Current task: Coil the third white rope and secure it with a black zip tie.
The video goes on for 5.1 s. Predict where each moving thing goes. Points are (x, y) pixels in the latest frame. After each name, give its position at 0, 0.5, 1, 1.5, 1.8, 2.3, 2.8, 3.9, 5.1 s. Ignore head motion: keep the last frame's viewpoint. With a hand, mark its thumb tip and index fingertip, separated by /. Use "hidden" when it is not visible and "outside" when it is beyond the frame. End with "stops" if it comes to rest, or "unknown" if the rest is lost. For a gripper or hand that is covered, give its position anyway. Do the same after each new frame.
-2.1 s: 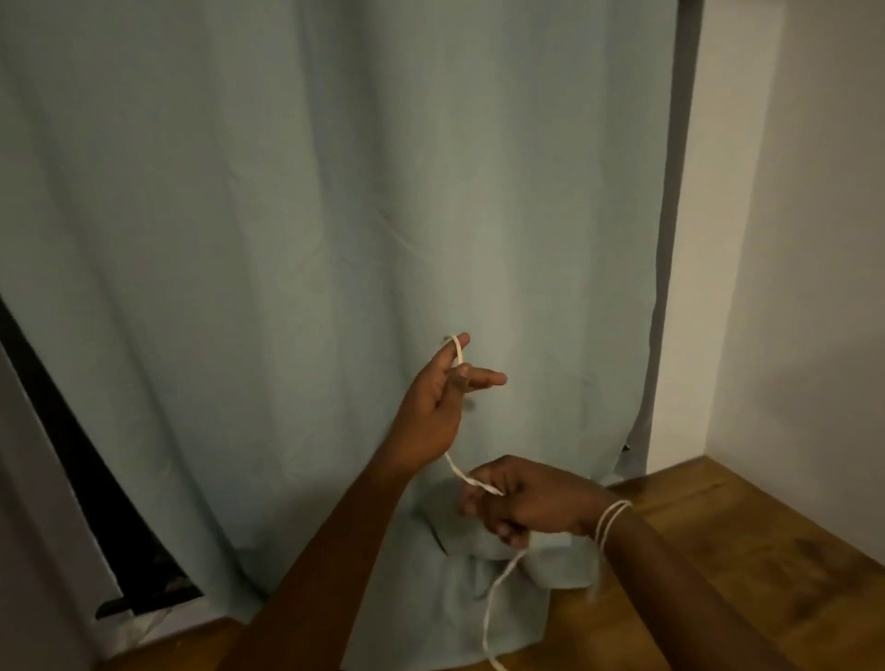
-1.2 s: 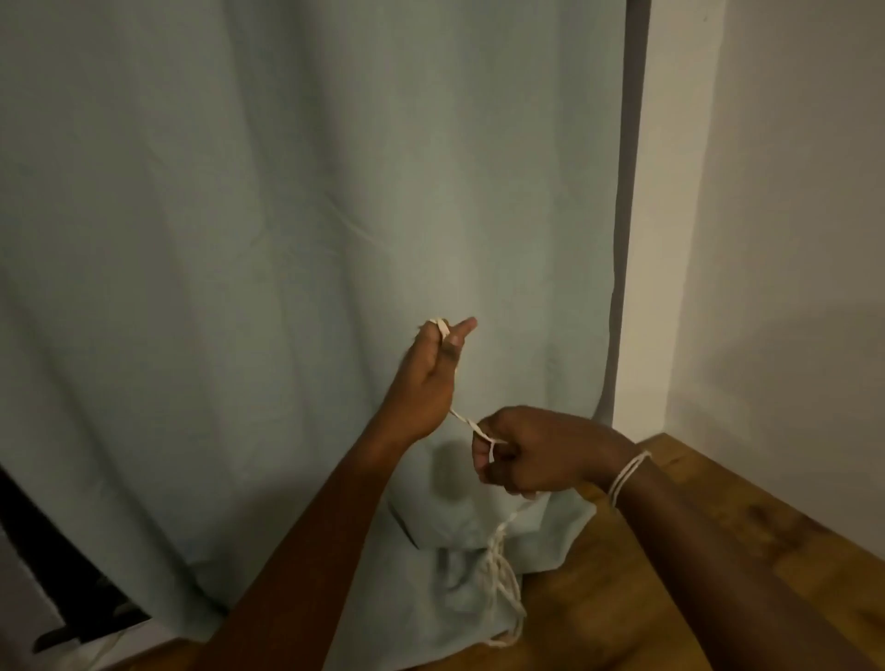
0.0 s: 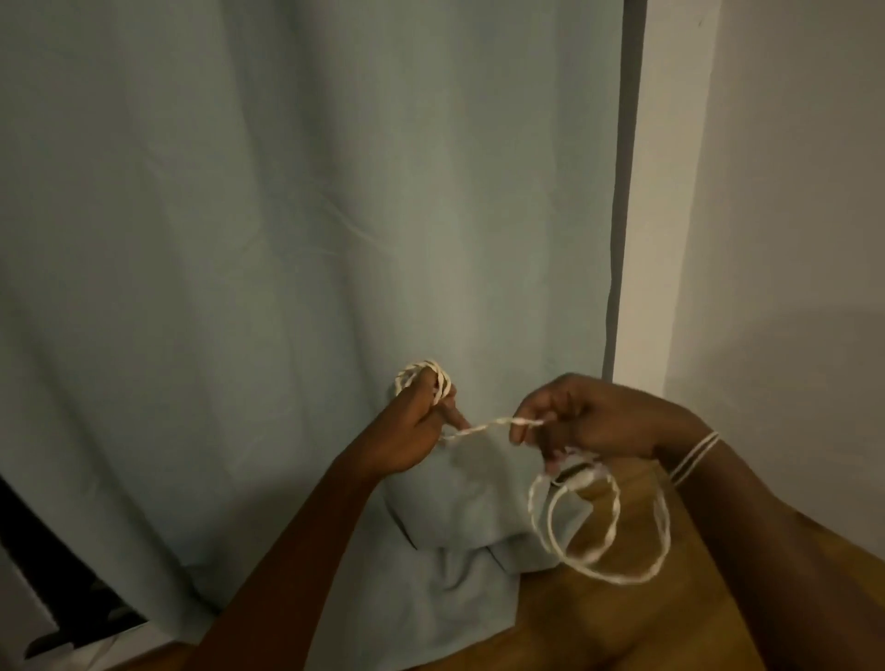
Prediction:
white twisted rope: (477, 429) (482, 385) (470, 413) (470, 421) (458, 437) (486, 438) (478, 393) (473, 409) (476, 435)
left hand: (448, 398)/(447, 406) (445, 324)/(465, 333) (474, 403)/(467, 387) (455, 395)/(461, 423) (446, 405)/(452, 422) (476, 391)/(470, 424) (465, 351)/(499, 351) (484, 404)/(491, 387) (491, 374)/(498, 422)
right hand: (526, 434)/(514, 435) (497, 460)/(494, 452) (488, 464)/(500, 455) (545, 438)/(556, 464) (513, 520)/(527, 514) (495, 442)/(484, 422) (470, 459)/(462, 462) (504, 406)/(501, 401) (484, 434)/(469, 427)

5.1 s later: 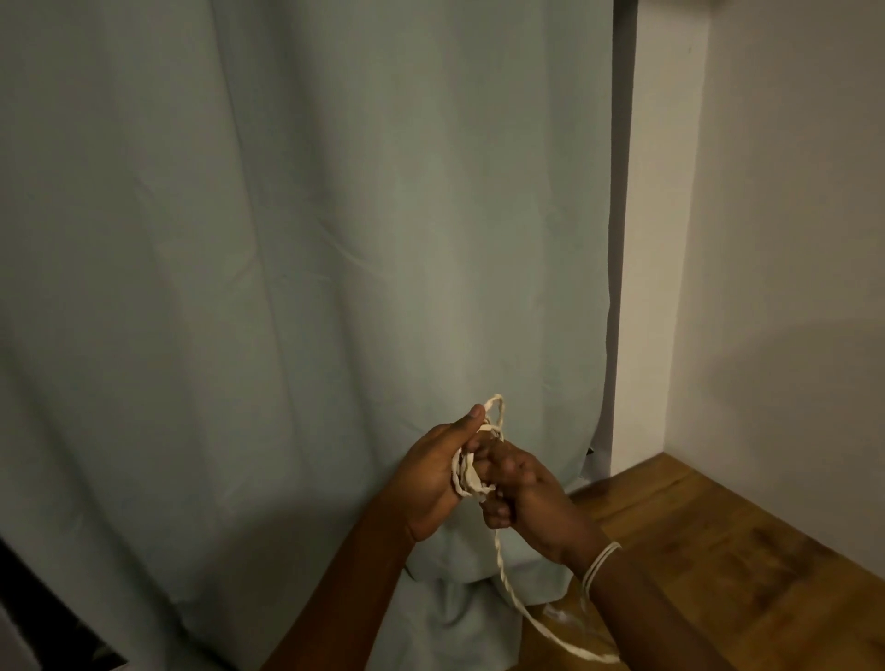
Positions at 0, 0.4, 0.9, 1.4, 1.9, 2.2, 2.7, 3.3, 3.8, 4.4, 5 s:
white twisted rope: (473, 468) (471, 445) (447, 465) (464, 436) (458, 423) (489, 452) (496, 464) (578, 466) (638, 469) (658, 525) (613, 534)
left hand: (488, 404)/(496, 454) (453, 388)/(499, 385) (476, 469)/(461, 501) (446, 399)/(493, 411) (488, 433)/(480, 445) (488, 402)/(520, 447) (487, 397)/(520, 481) (575, 418)/(604, 462) (628, 459)/(656, 474) (636, 486)/(652, 497) (588, 499)/(600, 512)
right hand: (482, 465)/(466, 459) (493, 424)/(466, 483) (499, 488)/(497, 492) (466, 524)/(467, 495) (515, 449)/(482, 451) (502, 418)/(521, 392) (511, 424)/(484, 431) (620, 397)/(598, 439) (675, 458)/(648, 480) (719, 514)/(693, 538) outside

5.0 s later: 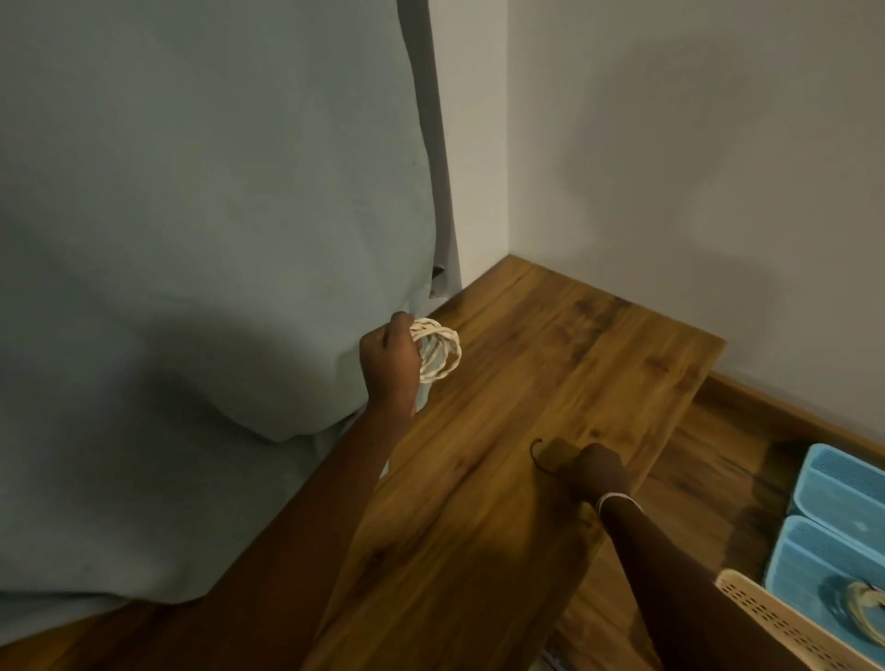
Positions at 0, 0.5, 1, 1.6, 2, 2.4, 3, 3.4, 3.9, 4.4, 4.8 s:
white twisted rope: (434, 349) (394, 354) (379, 317) (384, 302) (383, 299) (359, 302) (369, 316) (370, 309) (369, 311) (381, 312) (378, 321)
black zip tie: (541, 465) (482, 439) (361, 343) (328, 322) (336, 346) (325, 327) (321, 309) (323, 297) (318, 291) (316, 285) (305, 287)
left hand: (406, 322)/(420, 331) (358, 328)/(375, 339) (339, 303)/(355, 303) (341, 295)/(357, 290) (345, 288)/(362, 292) (323, 291)/(336, 290) (343, 288)/(358, 299) (342, 273)/(361, 281) (344, 278)/(359, 284) (365, 290)/(377, 297) (355, 289)/(369, 301)
right hand: (561, 461)/(579, 470) (505, 424)/(513, 447) (396, 344)/(397, 343) (386, 320)/(407, 326) (387, 322)/(406, 328) (380, 320)/(367, 308) (376, 280)/(362, 281) (376, 273)/(362, 258) (390, 273)/(369, 256) (378, 278)/(369, 268) (373, 286)/(364, 277)

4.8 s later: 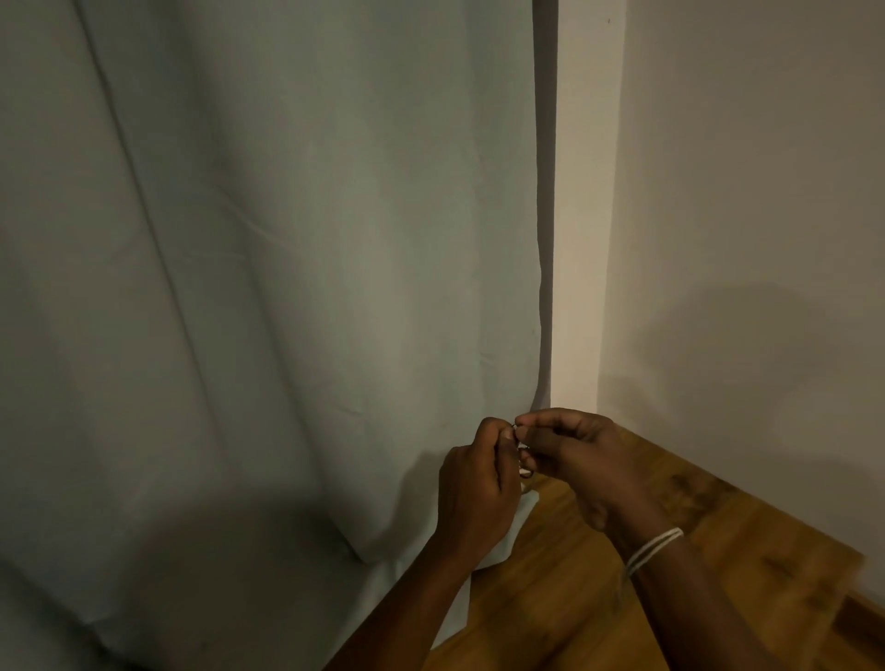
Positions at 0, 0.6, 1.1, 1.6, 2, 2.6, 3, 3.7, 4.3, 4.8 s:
white twisted rope: (524, 461) (512, 459) (512, 451) (515, 454) (517, 467) (512, 463) (509, 454) (505, 479) (507, 476) (507, 463)
left hand: (514, 432)/(514, 442) (508, 435)/(510, 436) (508, 433)/(512, 433) (507, 433)/(512, 439) (513, 443)/(520, 451) (509, 435)/(501, 434) (512, 431)/(509, 427) (506, 446)/(508, 451) (522, 463)/(510, 479) (532, 449)/(514, 462)
right hand: (521, 431)/(515, 423) (514, 428)/(505, 422) (520, 425)/(510, 424) (521, 425)/(510, 425) (523, 429)/(514, 438) (523, 423)/(511, 432) (516, 418)/(507, 432) (531, 397)/(513, 414) (546, 390)/(531, 417) (555, 377)/(550, 405)

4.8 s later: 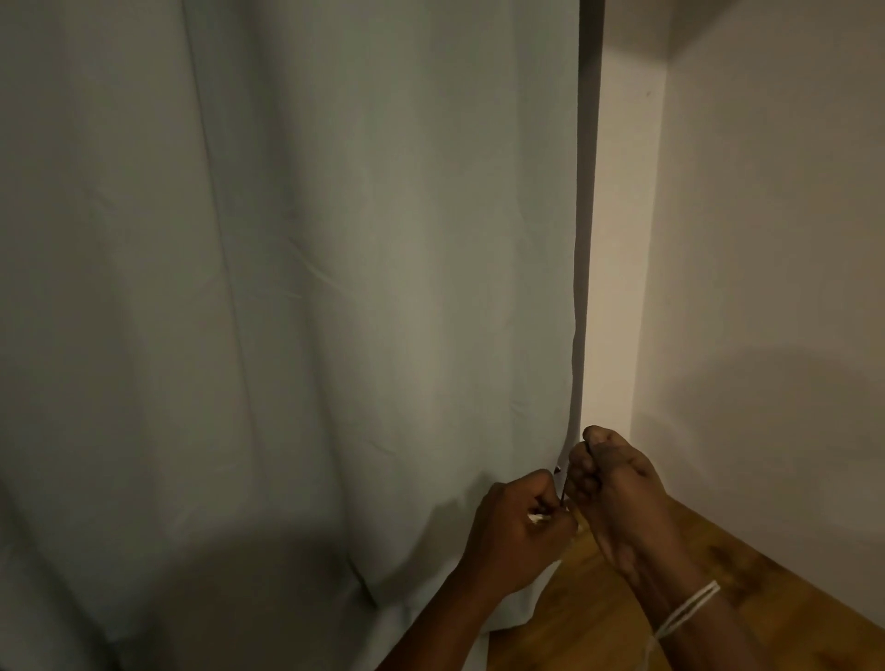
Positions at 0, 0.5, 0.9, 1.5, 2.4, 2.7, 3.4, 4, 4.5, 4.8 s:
white twisted rope: (539, 517) (521, 510) (499, 482) (521, 508) (540, 544) (537, 543) (536, 548) (533, 534) (539, 537) (543, 537)
black zip tie: (564, 488) (532, 463) (504, 469) (523, 480) (546, 508) (544, 502) (550, 510) (556, 510) stops
left hand: (566, 505)/(547, 517) (518, 474)/(522, 472) (491, 456)/(490, 444) (533, 495)/(523, 463) (553, 520)/(547, 488) (547, 505)/(540, 488) (548, 520)/(540, 495) (558, 524)/(546, 496) stops
right hand: (592, 433)/(586, 462) (576, 435)/(555, 452) (531, 485)/(519, 493) (544, 455)/(524, 459) (542, 502)/(524, 501) (550, 493)/(542, 496) (563, 512)/(552, 509) (561, 500)/(549, 497) (566, 503)/(552, 493) (562, 501)/(555, 489)

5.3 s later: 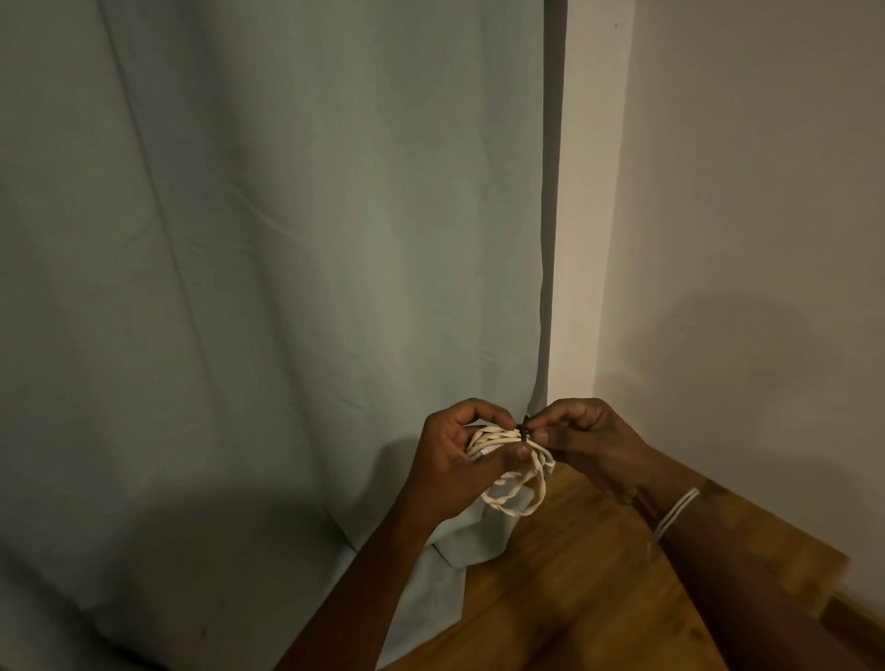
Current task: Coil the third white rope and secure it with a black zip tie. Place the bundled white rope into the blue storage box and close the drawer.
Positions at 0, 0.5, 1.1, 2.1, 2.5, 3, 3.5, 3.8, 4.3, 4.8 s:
white twisted rope: (512, 465) (535, 465) outside outside outside outside stops
black zip tie: (524, 430) (535, 423) (862, 583) outside outside outside outside outside outside hidden
wooden drawer: (853, 636) (853, 636) (853, 636) (853, 636) (853, 636) outside outside outside outside outside
left hand: (527, 443)/(510, 421) (536, 431)/(528, 420) (878, 608)/(856, 578) outside outside (785, 662)/(782, 634) outside/(730, 644) stops
right hand: (534, 430)/(520, 422) (556, 444)/(545, 411) outside outside outside outside outside outside outside outside

